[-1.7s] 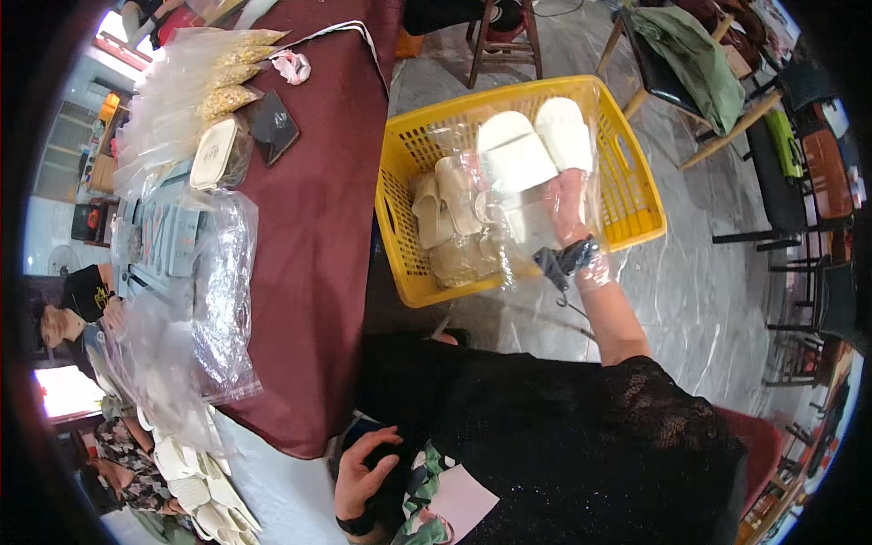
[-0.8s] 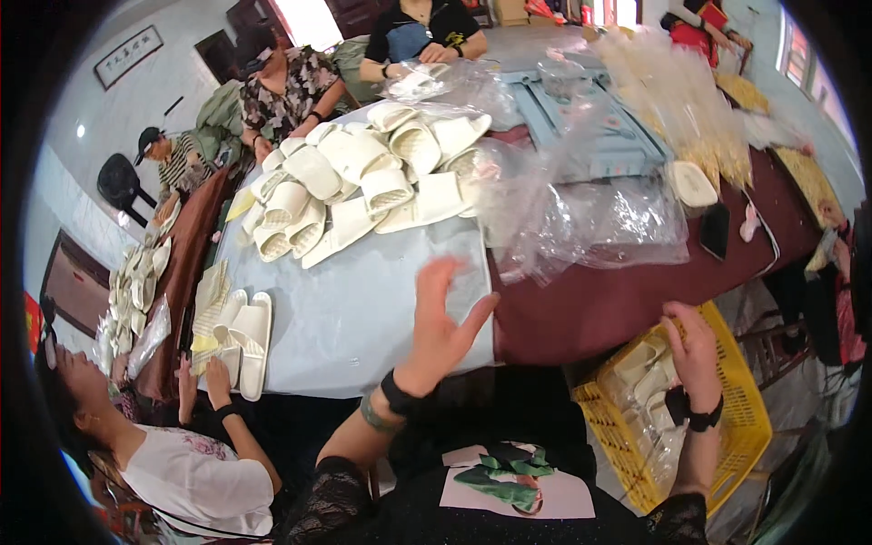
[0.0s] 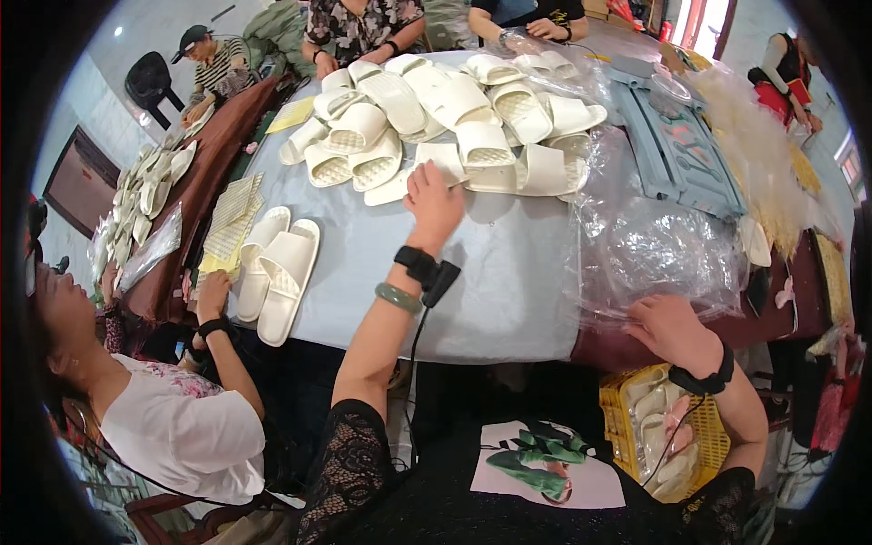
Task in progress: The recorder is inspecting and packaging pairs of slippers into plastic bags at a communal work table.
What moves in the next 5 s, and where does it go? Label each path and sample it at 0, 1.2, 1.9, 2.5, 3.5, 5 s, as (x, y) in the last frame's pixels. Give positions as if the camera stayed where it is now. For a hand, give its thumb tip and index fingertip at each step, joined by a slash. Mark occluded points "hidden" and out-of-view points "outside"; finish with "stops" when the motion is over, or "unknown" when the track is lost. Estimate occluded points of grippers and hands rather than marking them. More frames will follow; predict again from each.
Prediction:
white slipper: (480, 139) (452, 240) (471, 291) (475, 309) (475, 309) (510, 349)
white slipper: (420, 173) (476, 295) (536, 296) (531, 304) (531, 304) (546, 268)
clear plastic bag: (661, 259) (638, 244) (638, 244) (609, 226) (430, 227) (423, 194)
left hand: (461, 189)/(445, 160) (469, 319)/(462, 271) (485, 354)/(453, 307) (514, 274)/(510, 222) (454, 297)/(454, 253) (453, 246)/(430, 235)
right hand: (629, 331)/(638, 318) (510, 243)/(483, 213) (535, 332)/(539, 314) (622, 255)/(618, 238) (520, 278)/(508, 267) (528, 328)/(519, 289)

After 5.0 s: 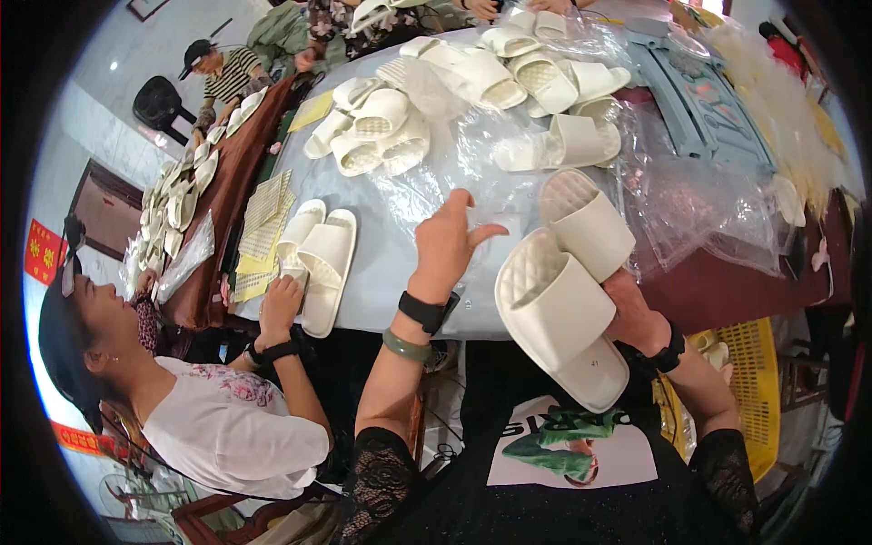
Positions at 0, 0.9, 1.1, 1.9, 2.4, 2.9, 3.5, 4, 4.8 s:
white slipper: (559, 320) (551, 289) (552, 285) (534, 238) (537, 243) (564, 233) (572, 228) (534, 251) (531, 239)
white slipper: (589, 234) (587, 223) (590, 219) (591, 206) (590, 201) (609, 204) (600, 209) (592, 213) (584, 203)
clear plastic bag: (456, 170) (469, 160) (473, 163) (565, 147) (562, 164) (586, 156) (579, 171) (562, 189) (561, 240)
left hand: (493, 220)/(468, 211) (488, 240)/(497, 211) (510, 268)/(525, 240) (550, 279)/(573, 251) (498, 224)/(491, 202) (502, 247)/(484, 211) (521, 265)/(528, 252) (494, 258)/(475, 224) (539, 376)/(565, 343)
right hand: (575, 298)/(564, 258) (561, 262)/(546, 236) (564, 260)/(548, 230) (549, 242)/(550, 230) (560, 221)/(558, 209) (583, 227)/(583, 206) (578, 217)/(579, 203) (563, 237)/(552, 229) (550, 215)/(557, 188)

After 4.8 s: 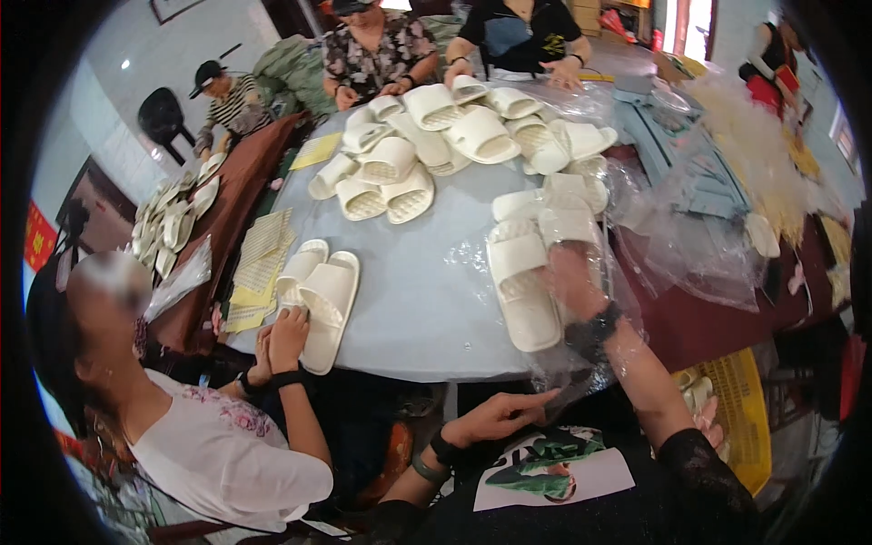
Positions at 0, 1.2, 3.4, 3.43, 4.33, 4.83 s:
white slipper: (523, 286) (518, 281) (490, 321) (491, 322) (597, 274) (696, 297)
white slipper: (572, 252) (571, 257) (551, 311) (552, 309) (620, 205) (711, 222)
clear plastic bag: (552, 286) (540, 294) (518, 317) (520, 317) (609, 245) (694, 260)
left hand: (533, 414)/(556, 382) (487, 370)/(484, 334) (485, 367)/(499, 356) (488, 369)/(503, 358) (602, 343)/(599, 305) (650, 380)/(661, 335)
right hand: (540, 263)/(546, 238) (606, 324)/(611, 296) (601, 375)/(606, 373) (601, 375)/(603, 377) (621, 326)/(642, 283) (675, 346)/(676, 306)

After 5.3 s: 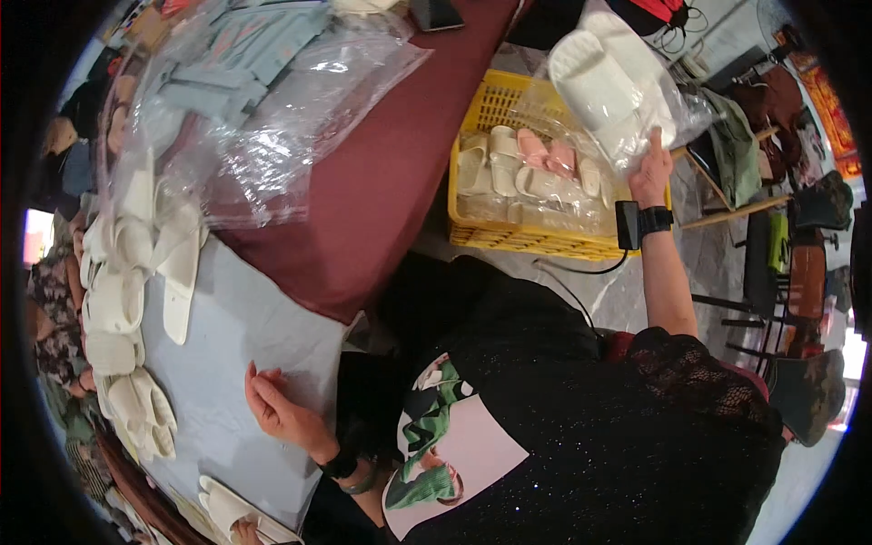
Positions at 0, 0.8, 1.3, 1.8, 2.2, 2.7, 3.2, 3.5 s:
white slipper: (599, 98) (486, 172) (486, 172) hidden hidden hidden hidden hidden
white slipper: (638, 68) (517, 164) (517, 164) hidden hidden hidden hidden hidden
clear plastic bag: (624, 93) (504, 174) (504, 174) hidden hidden hidden hidden hidden
white slipper: (247, 523) (247, 523) (247, 523) (247, 523) (247, 523) (247, 523) (186, 364) (203, 361)
white slipper: (245, 515) (245, 515) (245, 515) (245, 515) (245, 515) (245, 515) (214, 324) (230, 337)
left hand: (256, 382)/(251, 365) (271, 375)/(270, 361) (159, 418)/(154, 416) outside/(318, 530) outside (203, 446)/(199, 434) (206, 341)/(181, 356) (200, 346)/(195, 355)
right hand: (651, 136)/(644, 138) (520, 192)/(517, 199) (496, 200)/(490, 210) (394, 333)/(381, 338) outside unknown

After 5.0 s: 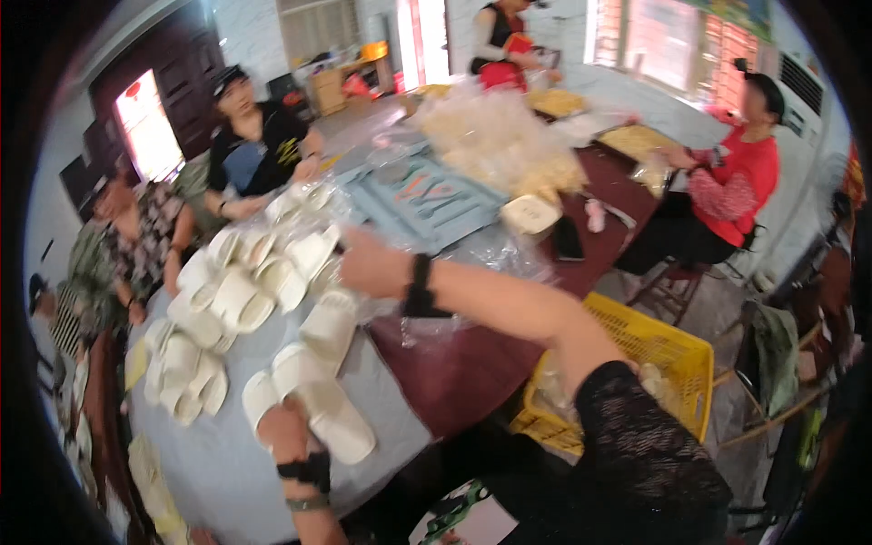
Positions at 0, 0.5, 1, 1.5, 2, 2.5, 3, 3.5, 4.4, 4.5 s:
white slipper: (268, 409) (282, 412) (282, 412) (282, 412) (282, 412) (282, 412) (282, 412) (285, 416) (436, 427) (399, 456)
white slipper: (322, 399) (327, 384) (327, 384) (327, 384) (327, 384) (327, 384) (327, 384) (327, 379) (408, 346) (373, 385)
clear plastic bag: (443, 279) (418, 307) (275, 355) (291, 404) (272, 426) (258, 440) (215, 463) (210, 458) (239, 387) (266, 354)
left hand: (293, 400)/(288, 405) (338, 392)/(313, 393) (327, 418)/(303, 392) (315, 447)/(300, 419) (329, 478)/(252, 474) (254, 504)/(225, 491) (224, 499)/(192, 485) (209, 486)/(175, 470) (246, 404)/(219, 377) (277, 395)/(254, 362)
right hand: (358, 279)/(357, 280) (443, 394)/(449, 387) (428, 407)/(424, 364) (386, 385)/(376, 384) (361, 434)/(359, 433) (352, 450)/(333, 440) (306, 418)/(311, 376) (292, 393)/(311, 380) (445, 395)/(423, 375) (416, 418)/(389, 415)

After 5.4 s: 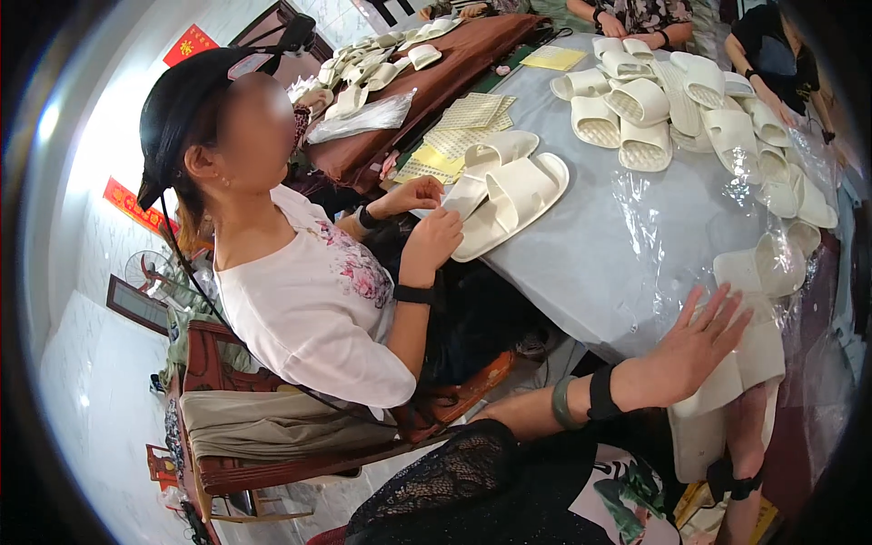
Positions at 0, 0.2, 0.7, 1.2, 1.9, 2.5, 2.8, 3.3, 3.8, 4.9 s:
white slipper: (702, 402) (710, 388) (697, 298) (687, 278) (734, 301) (763, 483) (736, 523) outside hidden hidden
white slipper: (756, 347) (765, 346) (756, 315) (750, 290) (783, 324) (754, 523) outside outside hidden hidden
clear plastic bag: (695, 259) (704, 280) (735, 278) (727, 308) (751, 331) (744, 511) outside outside hidden hidden
left hand: (704, 362)/(745, 316) (714, 378)/(755, 328) (707, 438)/(756, 420) (682, 440)/(735, 422) (663, 462)/(698, 461) (651, 529)/outside (651, 538)/outside (675, 524)/(691, 522) (729, 456)/(734, 450) (725, 449)/(726, 444)
right hand: (741, 378)/(744, 355) (731, 402)/(733, 379) (735, 336)/(742, 324) (709, 296)/(712, 291) (749, 321)/(753, 318) (754, 506)/(748, 507) (719, 544)/outside outside unknown

